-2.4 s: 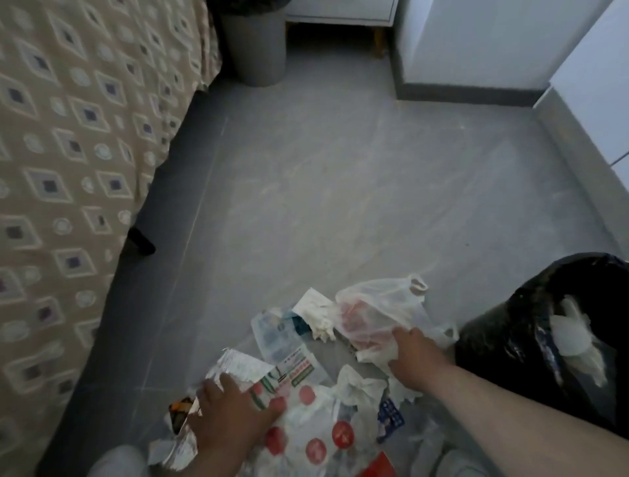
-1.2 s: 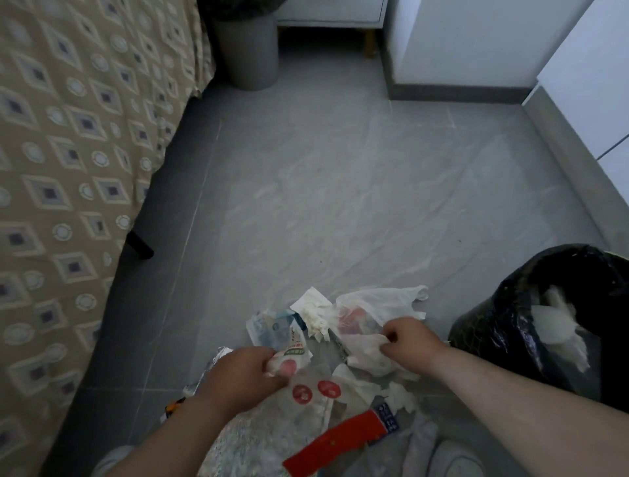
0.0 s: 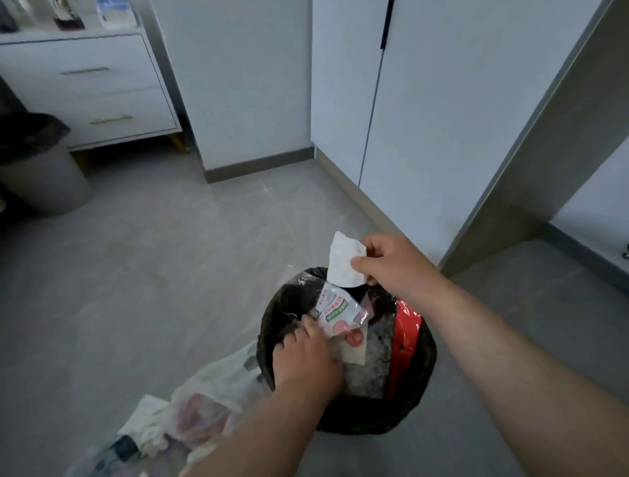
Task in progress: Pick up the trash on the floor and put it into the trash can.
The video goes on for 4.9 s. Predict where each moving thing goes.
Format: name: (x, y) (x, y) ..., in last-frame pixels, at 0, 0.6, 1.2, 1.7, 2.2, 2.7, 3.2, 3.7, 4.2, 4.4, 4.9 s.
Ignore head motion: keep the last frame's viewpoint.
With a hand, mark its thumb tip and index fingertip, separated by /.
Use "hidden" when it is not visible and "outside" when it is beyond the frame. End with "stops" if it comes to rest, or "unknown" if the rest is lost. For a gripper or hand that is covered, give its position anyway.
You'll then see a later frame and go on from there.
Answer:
printed plastic bag with red strip: (362, 339) (332, 339) (339, 346) (324, 365) stops
flat white tissue: (345, 261) (313, 340) (314, 365) (334, 364) stops
clear plastic bag with round label: hidden hidden hidden hidden outside outside outside outside (153, 326) (293, 301) (362, 339)
crumpled white tissue: outside outside outside outside outside outside outside (139, 444) (214, 309) (333, 236) (348, 275)
left hand: (339, 350)/(302, 308) (312, 385)/(274, 312) (310, 384)/(260, 318) (155, 421)/(137, 338) outside outside outside outside (129, 351)/(107, 385) (269, 310)/(253, 337) (358, 336)/(323, 277)
right hand: (354, 264)/(351, 263) (315, 366)/(310, 318) (321, 384)/(313, 337) (219, 323)/(219, 289) (183, 441)/(178, 425) outside/(178, 472) outside (140, 445)/(149, 448) (218, 313)/(211, 308) (331, 238)/(332, 233) (349, 277)/(347, 272)

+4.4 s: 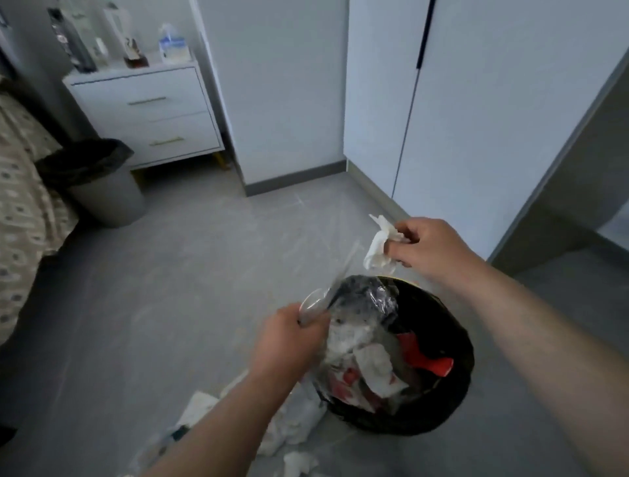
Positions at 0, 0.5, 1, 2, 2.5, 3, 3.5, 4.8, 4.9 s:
clear plastic bag with round label: (346, 305) (409, 343) (394, 342) stops
crumpled white tissue: (381, 246) (396, 283) (352, 352) (380, 361) stops
silver foil insulated bag: outside outside outside outside outside outside outside (285, 213) (339, 204)
small white tissue scrap: (300, 463) (300, 463) (300, 463) (300, 463) (300, 463) (300, 463) (266, 464) (389, 221) (427, 215)
left hand: (322, 313)/(310, 337) (407, 339)/(369, 284) (304, 322)/(328, 324) (240, 363)/(236, 322) outside outside outside (240, 193)/(224, 206) (300, 183)/(290, 191)
right hand: (380, 248)/(380, 243) (395, 284)/(392, 279) (334, 378)/(346, 328) (311, 330)/(313, 306) (224, 454)/(231, 452) outside/(285, 459) (260, 460)/(261, 457) (375, 220)/(381, 219) (420, 215)/(428, 224)

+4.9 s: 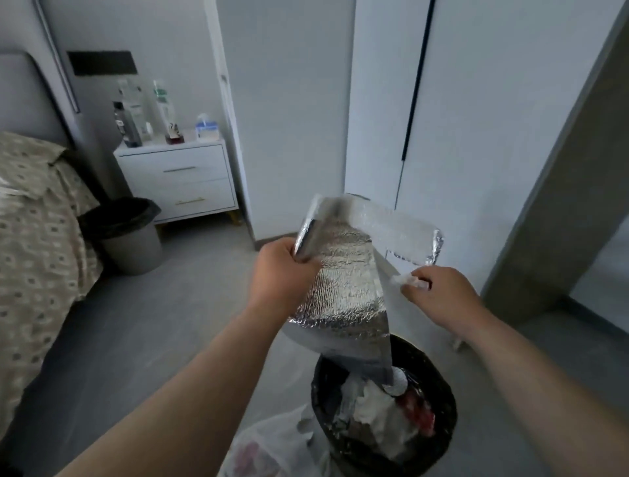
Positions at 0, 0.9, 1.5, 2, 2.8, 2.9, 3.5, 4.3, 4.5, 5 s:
silver foil insulated bag: (344, 280) (398, 420) (381, 401) (377, 407) stops
small white tissue scrap: (408, 282) (378, 388) hidden hidden hidden hidden hidden hidden hidden hidden
crumpled white and orange wrapper: outside outside outside outside outside outside outside (123, 445) (179, 389) (387, 337)
round white lid: outside outside outside outside outside outside outside (219, 447) (253, 390) (421, 313)
left hand: (317, 261)/(311, 268) (370, 392)/(356, 380) (361, 445)/(325, 368) (275, 416)/(261, 373) outside outside outside (95, 466)/(96, 476) (146, 404)/(143, 417) (361, 328)/(371, 326)
right hand: (401, 283)/(408, 290) (370, 375)/(381, 386) (360, 448)/(350, 409) (315, 373)/(313, 381) outside outside outside (218, 451)/(233, 444) (249, 395)/(265, 394) (414, 313)/(414, 313)

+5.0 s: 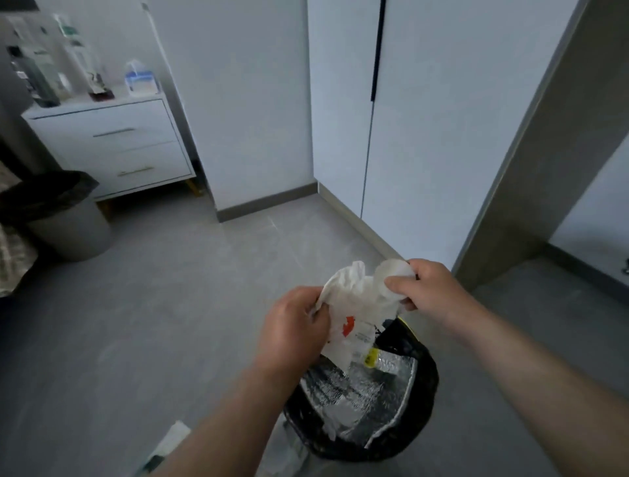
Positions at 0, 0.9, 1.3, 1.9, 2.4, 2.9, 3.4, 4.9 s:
crumpled white and orange wrapper: (352, 313) (324, 383) (339, 393) (317, 378) (317, 378) (317, 378) (317, 378) hidden
round white lid: (394, 278) (340, 390) hidden hidden hidden hidden hidden hidden
white plastic bag with red contents: (280, 450) (280, 450) (280, 450) (280, 450) (280, 450) (237, 446) (210, 424) (331, 388)
left hand: (323, 303)/(335, 299) (332, 413)/(286, 337) (331, 414)/(287, 341) outside outside/(138, 454) outside outside (323, 430)/(283, 345)
right hand: (386, 279)/(387, 278) (338, 373)/(344, 354) (341, 412)/(340, 355) (177, 413)/(180, 420) (255, 445)/(238, 407) (251, 439)/(253, 432) (220, 414)/(222, 421) (333, 394)/(330, 333)

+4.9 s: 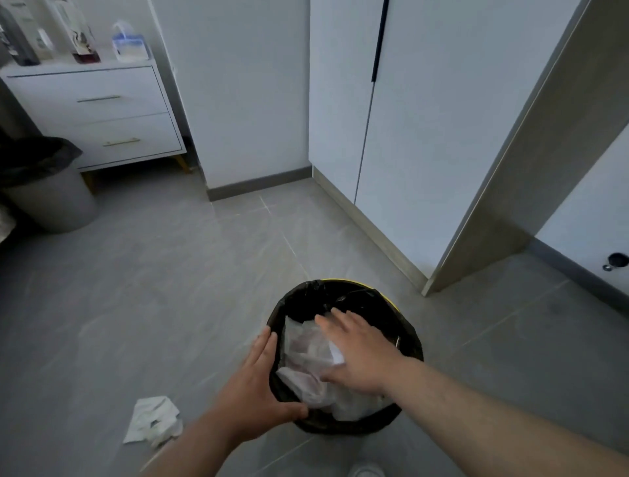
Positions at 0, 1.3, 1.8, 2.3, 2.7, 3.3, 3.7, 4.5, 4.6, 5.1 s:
white plastic bag with red contents: (316, 366) (359, 363) stops
folded white tissue with paper strip: (154, 421) (154, 421) (154, 421) (142, 443) (120, 440) (124, 363) (354, 357) hidden hidden hidden
frosted plastic pouch: outside outside outside outside (150, 472) (180, 322) (354, 264) (312, 365) (311, 359) (304, 373)
left hand: (307, 405)/(270, 322) outside/(83, 449) (157, 461)/(165, 399) (131, 457)/(136, 447) (115, 454)/(110, 465) (124, 386)/(112, 396) (336, 373)/(341, 358) (305, 397)/(269, 337) (305, 393)/(267, 337) (265, 396)/(234, 336)
right hand: (318, 370)/(318, 312) (184, 404)/(188, 385) outside/(197, 452) outside/(178, 473) (168, 473)/(170, 475) (193, 315)/(209, 315) (360, 257)/(367, 261) (314, 389)/(308, 357) (319, 389)/(310, 356) (294, 355)/(292, 330)

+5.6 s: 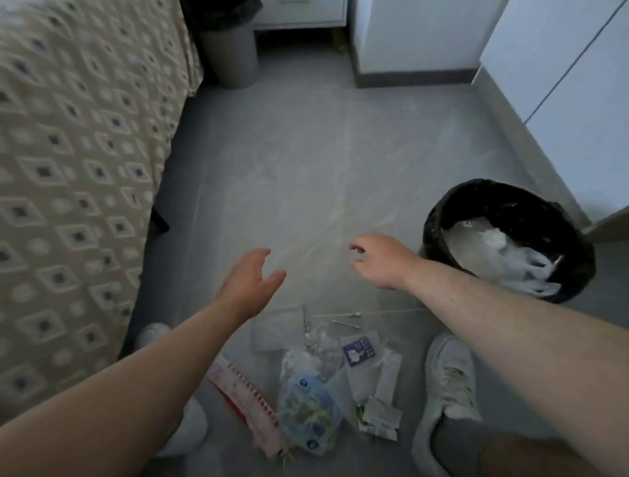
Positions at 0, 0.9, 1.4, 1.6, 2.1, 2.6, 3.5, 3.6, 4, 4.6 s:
clear zip pouch: (278, 329) (285, 339) (284, 267) (331, 220) (499, 224) (466, 241) (466, 241) (466, 241) (466, 241) hidden
small dark blue sachet: (359, 350) (354, 343) (352, 254) (408, 197) (596, 193) (527, 222) (462, 258) (462, 258) (462, 258) hidden
left hand: (281, 270)/(265, 251) (265, 321)/(265, 323) (269, 262)/(268, 270) (316, 218)/(316, 225) (488, 216)/(485, 224) (478, 255)/(454, 206) (474, 253)/(443, 203) (447, 238)/(426, 192) (261, 304)/(245, 293) (304, 377)/(285, 371)
right hand: (351, 259)/(350, 245) (360, 343)/(360, 342) (356, 256)/(359, 256) (413, 195)/(418, 196) (597, 195)/(606, 195) (530, 227)/(540, 225) (462, 250)/(468, 226) (474, 232)/(476, 211) (357, 275)/(352, 261) (346, 366)/(371, 356)

